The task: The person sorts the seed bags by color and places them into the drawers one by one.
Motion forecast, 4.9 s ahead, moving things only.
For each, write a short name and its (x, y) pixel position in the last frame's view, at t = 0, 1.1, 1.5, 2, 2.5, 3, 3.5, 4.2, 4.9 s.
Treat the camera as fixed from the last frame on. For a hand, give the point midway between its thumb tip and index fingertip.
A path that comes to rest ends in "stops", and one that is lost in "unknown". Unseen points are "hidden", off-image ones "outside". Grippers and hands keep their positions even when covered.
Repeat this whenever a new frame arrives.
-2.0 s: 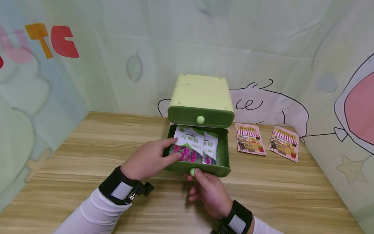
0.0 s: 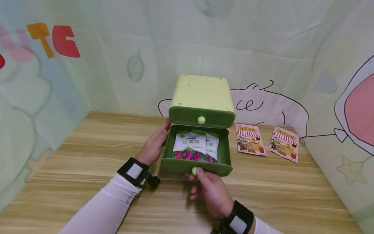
right hand: (187, 173) (188, 169) (188, 169) (188, 167) stops

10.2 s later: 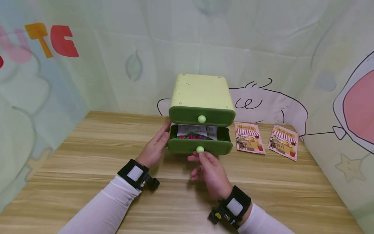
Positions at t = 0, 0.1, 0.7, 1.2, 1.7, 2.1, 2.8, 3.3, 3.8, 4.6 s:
green middle drawer: (200, 142) (201, 141) (200, 137) (199, 133) (198, 132) (181, 134) stops
right hand: (190, 152) (190, 150) (188, 144) (188, 140) (187, 140) (186, 142) (191, 121) (190, 119) (191, 121) (191, 124)

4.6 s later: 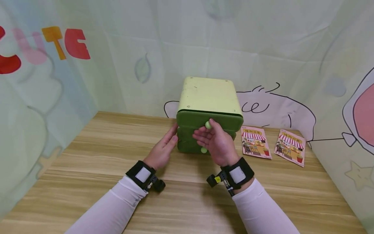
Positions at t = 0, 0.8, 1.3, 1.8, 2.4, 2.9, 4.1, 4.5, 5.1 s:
green top drawer: (210, 120) (210, 124) (210, 126) (210, 127) (211, 128) (211, 130) (211, 135) stops
right hand: (198, 126) (199, 129) (200, 131) (200, 133) (200, 138) (201, 142) (201, 153) (201, 155) (201, 158)

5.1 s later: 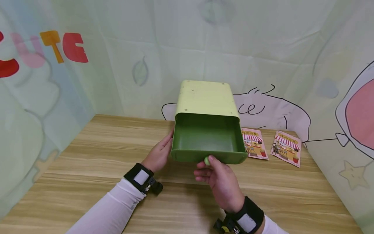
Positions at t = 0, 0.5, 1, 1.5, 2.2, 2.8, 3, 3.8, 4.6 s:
left hand: (168, 132) (168, 132) (168, 132) (169, 132) (168, 133) (169, 131) (168, 131) (166, 123) (168, 119)
right hand: (199, 159) (198, 162) (198, 162) (196, 165) (195, 166) (195, 166) (194, 166) (193, 172) (249, 153)

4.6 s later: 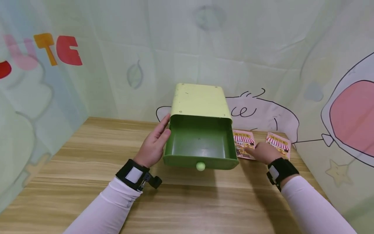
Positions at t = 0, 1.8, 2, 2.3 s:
pink seed bag: (244, 144) (254, 130) (261, 124) (258, 117)
right hand: (242, 153) (257, 136) (264, 129) (265, 121)

